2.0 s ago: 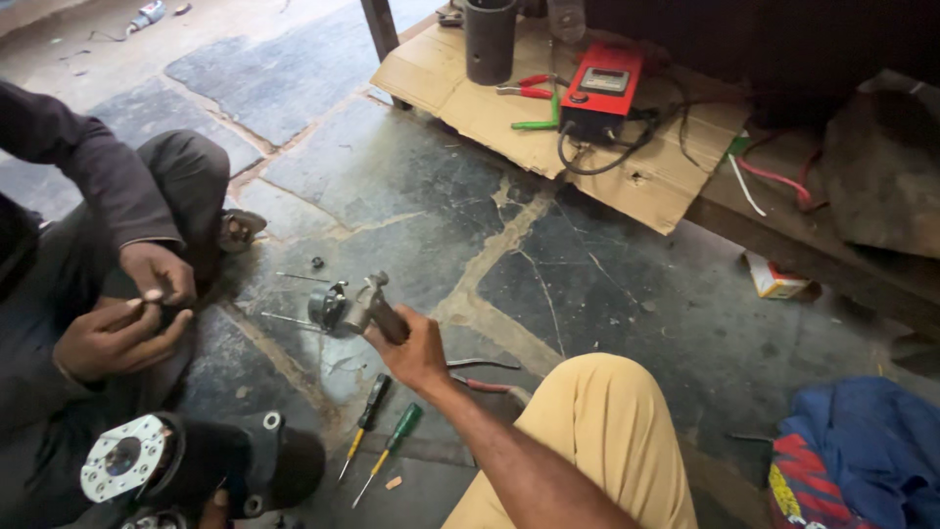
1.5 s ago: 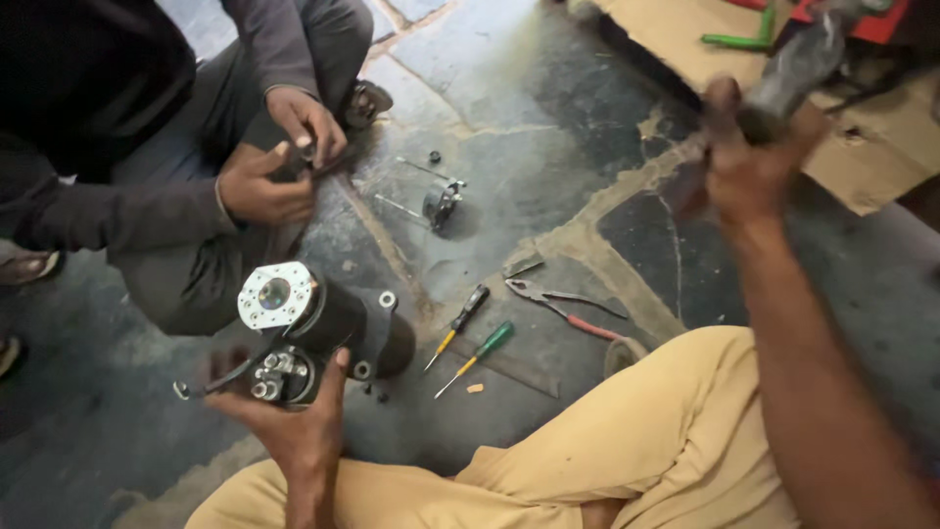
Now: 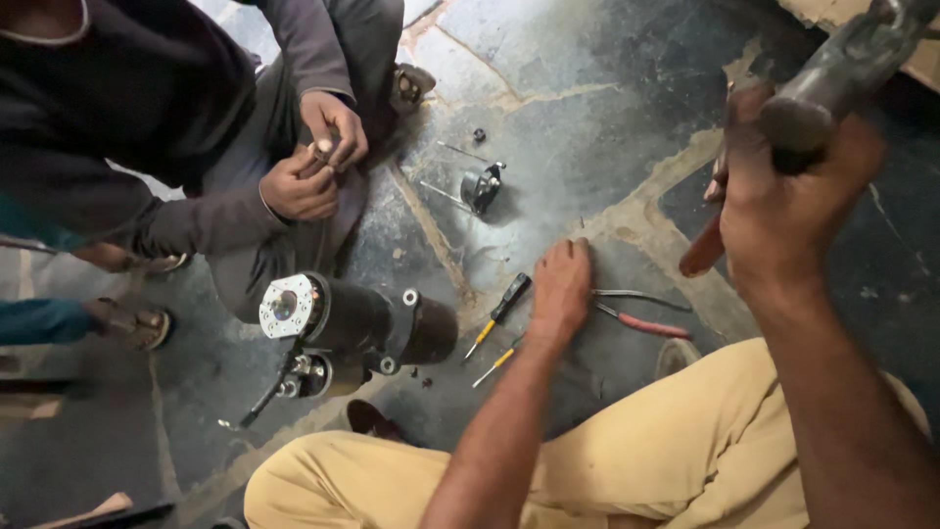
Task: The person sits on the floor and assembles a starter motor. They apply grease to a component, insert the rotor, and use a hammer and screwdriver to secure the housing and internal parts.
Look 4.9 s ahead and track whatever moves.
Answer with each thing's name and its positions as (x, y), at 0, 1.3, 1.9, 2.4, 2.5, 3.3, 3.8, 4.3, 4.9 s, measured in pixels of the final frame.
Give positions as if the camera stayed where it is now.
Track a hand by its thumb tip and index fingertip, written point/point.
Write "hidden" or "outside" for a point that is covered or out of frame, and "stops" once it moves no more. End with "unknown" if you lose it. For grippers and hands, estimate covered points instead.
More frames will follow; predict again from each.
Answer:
ball-peen hammer with wooden handle: (778, 147) (711, 166) (703, 172) (704, 184) (693, 193) (155, 288) (291, 198) (422, 111) (621, 255)
flat metal file: (566, 375) (481, 313) (134, 341) (169, 342) (188, 324) (225, 320) (206, 316) (285, 368) (574, 330)
left hand: (578, 260)/(582, 240) (493, 332)/(472, 313) (166, 302)/(226, 316) (217, 306)/(237, 311) (240, 288)/(254, 300) (265, 275)/(250, 282) (250, 266)/(251, 295) (325, 304)/(317, 319) (577, 343)/(550, 308)
right hand: (732, 102)/(734, 139) (665, 158)/(682, 152) (658, 165)/(674, 157) (653, 177)/(668, 168) (637, 184)/(653, 175) (191, 302)/(116, 230) (123, 256)/(104, 185) (413, 157)/(421, 103) (578, 237)/(582, 202)

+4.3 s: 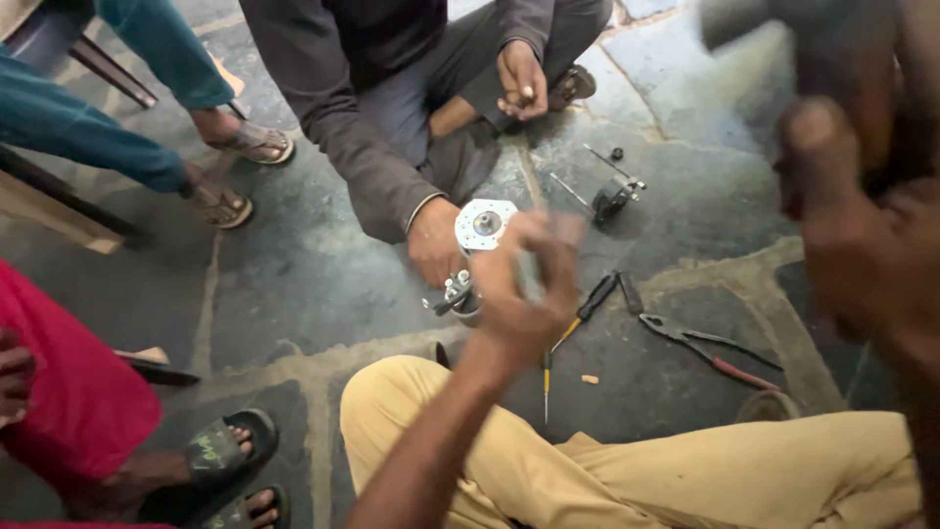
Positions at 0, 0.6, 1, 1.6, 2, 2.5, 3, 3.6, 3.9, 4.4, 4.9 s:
ball-peen hammer with wooden handle: (837, 103) (759, 300) (741, 300) (739, 300) (748, 309) (755, 307) (748, 306) (690, 288) (683, 287) (658, 282) (658, 282)
black starter motor with silver end plate: (488, 257) (488, 257) (489, 272) (477, 272) (472, 268) (457, 268) (480, 271) (497, 265) (504, 261) (500, 263) (514, 248)
flat metal file: (529, 275) (666, 357) (633, 358) stops
left hand: (581, 234)/(560, 245) (670, 368)/(656, 328) (488, 313)/(423, 297) (447, 297)/(444, 252) (449, 220)/(458, 193) (459, 200)/(465, 192) (421, 224)/(434, 206) (509, 297)/(461, 278) (515, 294)/(488, 289) (511, 294)/(489, 294) (517, 291)/(510, 283)
right hand: (799, 136)/(816, 97) (694, 277)/(708, 248) (679, 284)/(690, 263) (676, 293)/(690, 271) (672, 295)/(687, 270) (675, 285)/(688, 266) (672, 288)/(698, 260) (658, 304)/(666, 271) (680, 293)/(694, 267) (732, 330)/(734, 316) (747, 355)/(744, 313)

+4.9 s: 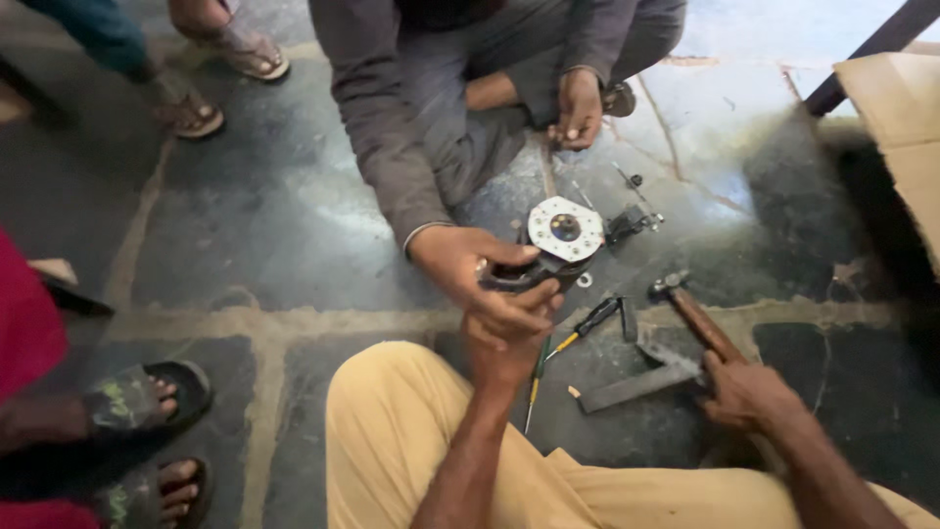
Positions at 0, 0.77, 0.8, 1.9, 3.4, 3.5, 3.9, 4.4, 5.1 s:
red-handled pliers: (690, 373) (630, 255) (626, 255) (652, 237) (649, 260) (641, 282) (652, 262) (650, 251) (640, 233)
left hand: (557, 300)/(551, 290) (561, 294)/(544, 285) (562, 294)/(541, 284) (593, 279)/(558, 185) (595, 274)/(564, 188) stops
right hand: (714, 400)/(718, 362) (669, 319)/(667, 266) (664, 322)/(663, 268) (731, 283)/(701, 210) (724, 303)/(683, 227) (706, 357)/(693, 264) (712, 312)/(685, 238) (722, 291)/(678, 222) (698, 254)/(641, 191)

